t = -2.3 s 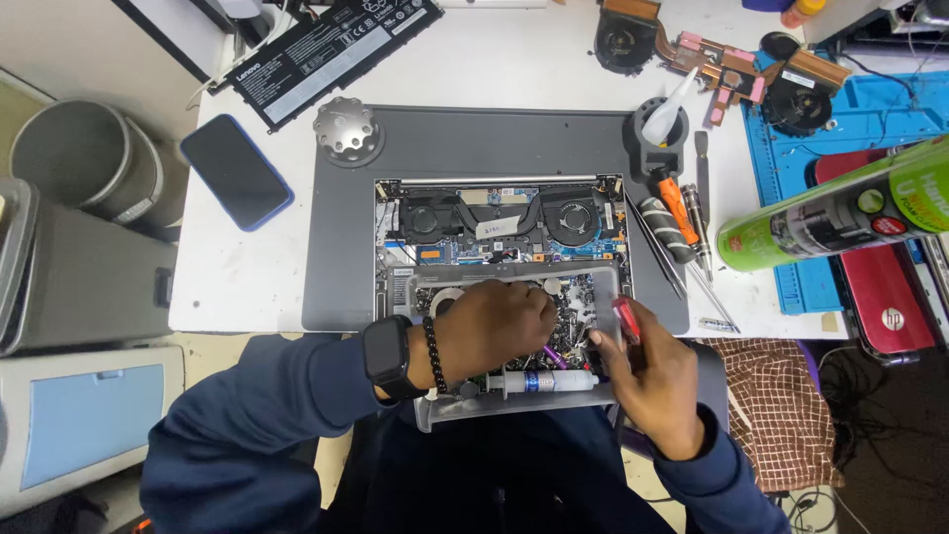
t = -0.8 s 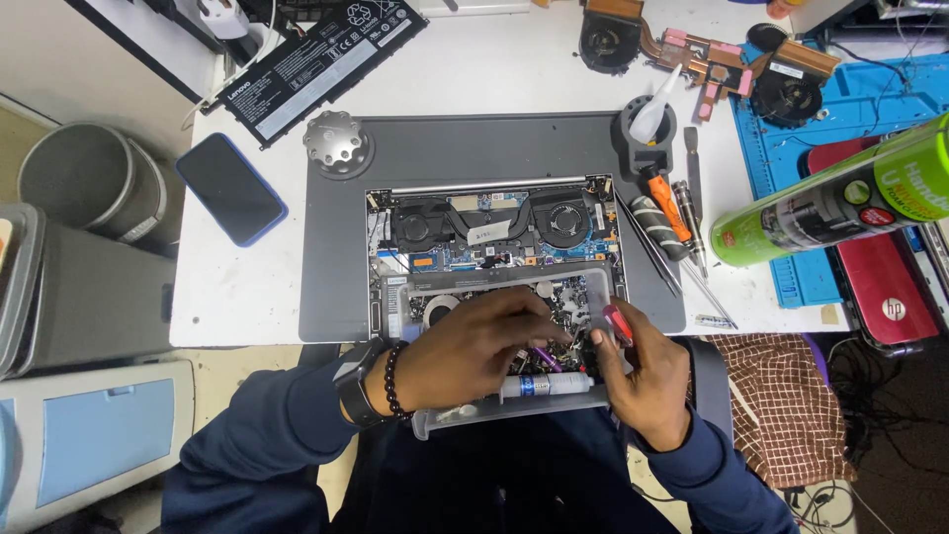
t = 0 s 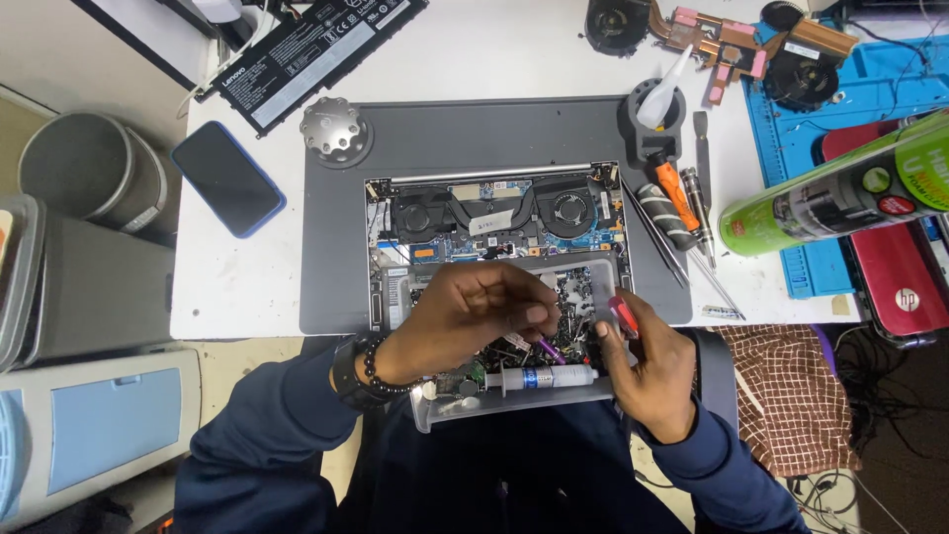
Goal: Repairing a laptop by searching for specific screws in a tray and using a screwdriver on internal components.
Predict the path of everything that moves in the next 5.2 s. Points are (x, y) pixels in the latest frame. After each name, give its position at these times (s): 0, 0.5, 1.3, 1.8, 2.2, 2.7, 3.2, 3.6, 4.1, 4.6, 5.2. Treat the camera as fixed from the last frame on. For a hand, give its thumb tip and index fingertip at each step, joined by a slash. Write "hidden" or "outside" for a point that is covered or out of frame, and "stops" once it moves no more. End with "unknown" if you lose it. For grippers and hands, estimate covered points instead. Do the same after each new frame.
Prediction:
red-handled screwdriver: (624, 314) (623, 315) (621, 316) (646, 336) (631, 485) (524, 494) (375, 263) (386, 274) (392, 274) stops
thin purple tool: (550, 350) (550, 350) (550, 350) (550, 350) (550, 350) (550, 350) (550, 350) (512, 309) (537, 306) (556, 304) hidden
left hand: (541, 318)/(555, 304) (540, 316)/(556, 306) (482, 361)/(522, 320) (479, 476)/(490, 405) (512, 507)/(534, 446) (505, 479)/(518, 447) (366, 340)/(360, 282) (403, 322)/(408, 284) stops
right hand: (602, 327)/(611, 296) (602, 328)/(610, 296) (603, 327)/(610, 298) (630, 334)/(638, 295) (605, 510)/(560, 462) (509, 519)/(447, 442) (503, 377)/(456, 362) (504, 369)/(474, 349) (529, 373)/(507, 361) (524, 370)/(514, 359) (527, 335)/(509, 325)

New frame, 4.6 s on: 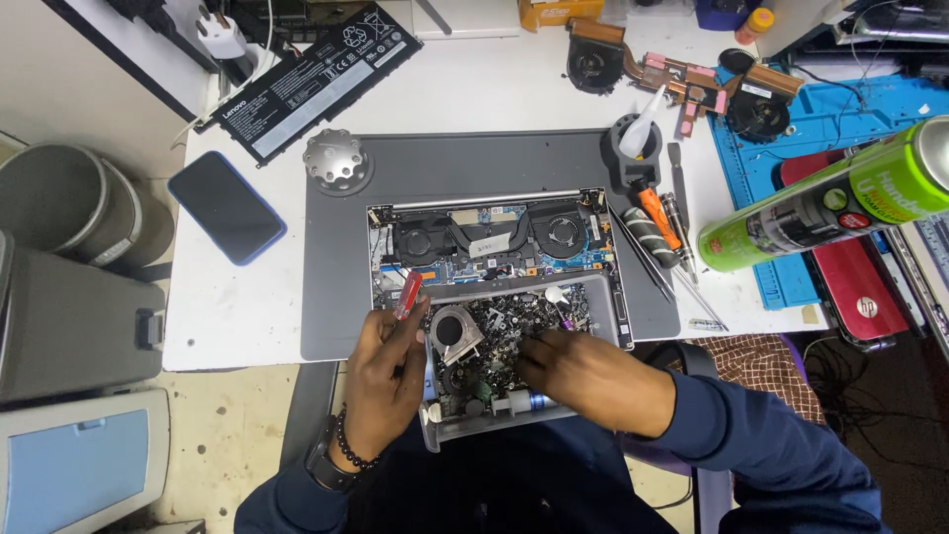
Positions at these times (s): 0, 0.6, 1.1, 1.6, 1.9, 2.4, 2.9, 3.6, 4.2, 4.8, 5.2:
right hand: (538, 384)/(526, 374) (542, 348)/(524, 340) (563, 325)/(530, 310) (567, 324)/(534, 311) (565, 316)/(527, 308) (573, 316)/(532, 299) (576, 339)/(534, 298) (555, 341)/(530, 296) (550, 351)/(549, 269) (539, 342)/(526, 306) (535, 343)/(525, 330)

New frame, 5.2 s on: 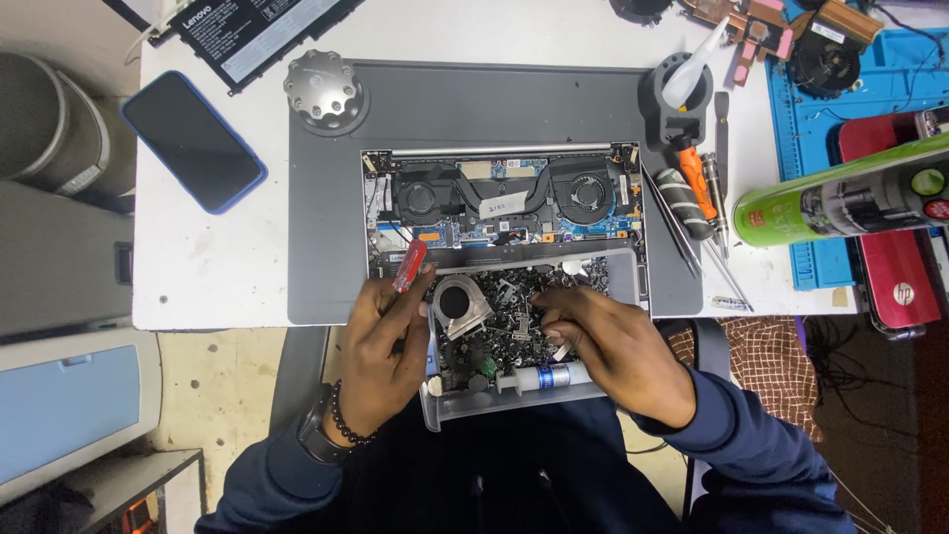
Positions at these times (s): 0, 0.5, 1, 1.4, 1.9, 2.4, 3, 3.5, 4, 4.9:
right hand: (548, 325)/(538, 309) (535, 342)/(533, 323) (553, 332)/(547, 333) (554, 331)/(556, 325) (557, 324)/(554, 319) (576, 323)/(579, 306) (614, 308)/(619, 290) (582, 317)/(577, 294) (522, 327)/(496, 313) (556, 331)/(540, 323)

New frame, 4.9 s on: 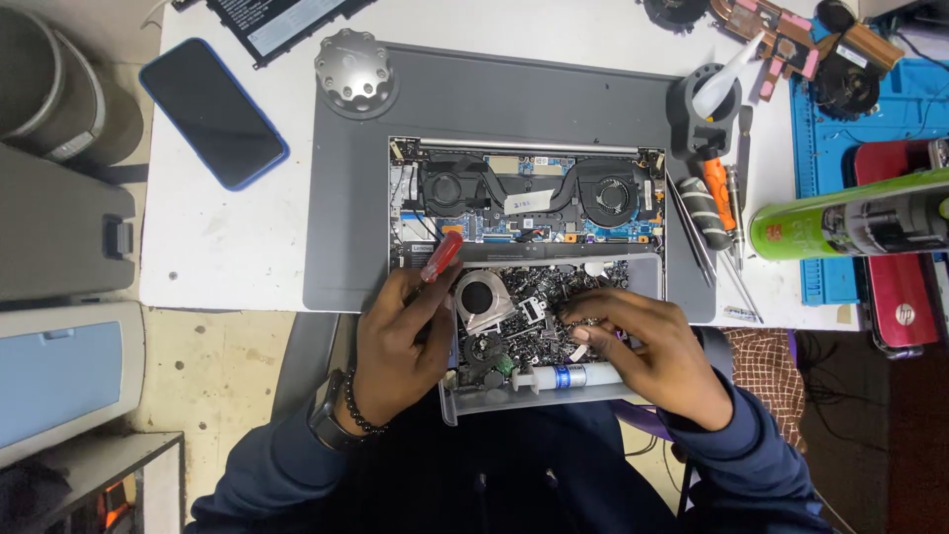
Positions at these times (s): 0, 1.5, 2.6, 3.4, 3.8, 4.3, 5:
handful of small screws: hidden (605, 300) (612, 303) (619, 305) (618, 310) (609, 326) (609, 309)
right hand: (582, 331)/(567, 323) (601, 309)/(581, 282) (617, 306)/(610, 306) (616, 312)/(602, 299) (612, 321)/(598, 304) (612, 346)/(606, 313) (594, 322)/(590, 291)

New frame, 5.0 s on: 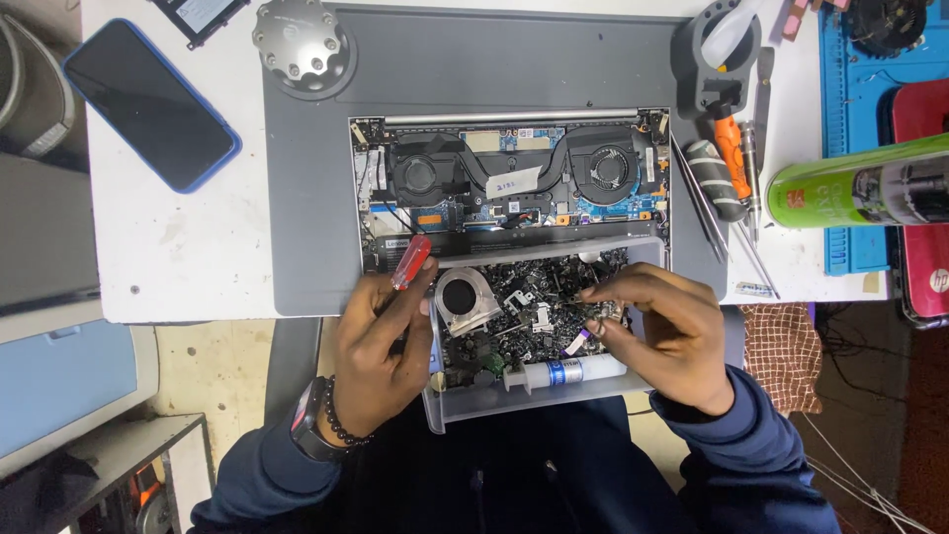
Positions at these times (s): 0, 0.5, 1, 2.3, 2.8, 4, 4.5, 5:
handful of small screws: (602, 310) (596, 306) (593, 300) (590, 304) (586, 308) (581, 302) (585, 301) hidden
right hand: (586, 324)/(580, 290) (583, 317)/(579, 294) (595, 309)/(583, 286) (593, 319)/(593, 287) (582, 326)/(596, 299) (575, 318)/(578, 291) (583, 315)/(590, 293) (558, 344)/(554, 338)

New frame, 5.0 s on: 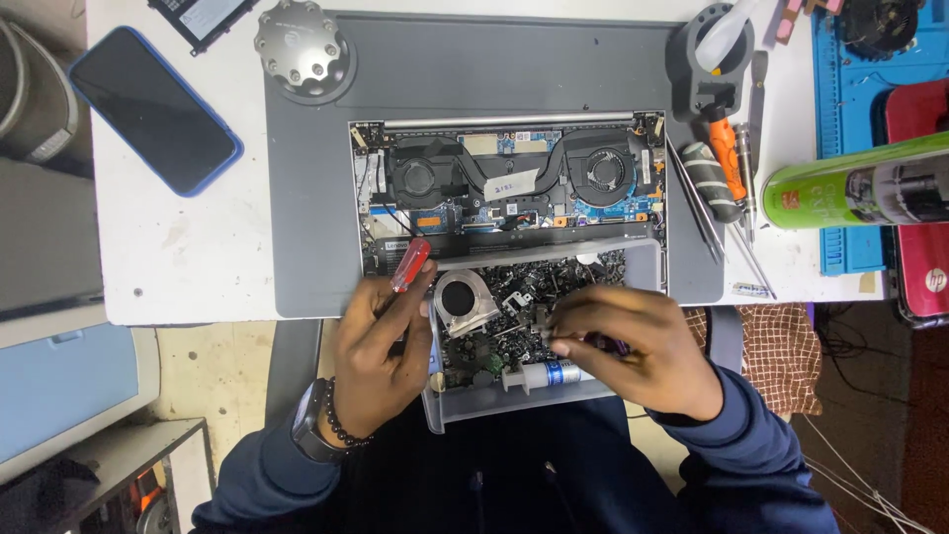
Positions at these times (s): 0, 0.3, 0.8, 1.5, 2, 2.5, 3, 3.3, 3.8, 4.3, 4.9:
right hand: (555, 344)/(551, 338) (549, 338)/(537, 331) (529, 344)/(493, 327) (562, 362)/(511, 335) (556, 345)/(551, 342) (620, 321)/(600, 280) (650, 285)/(592, 252) (654, 287)/(590, 251) (653, 295)/(593, 247) (637, 318)/(603, 245) (638, 327)/(604, 245)

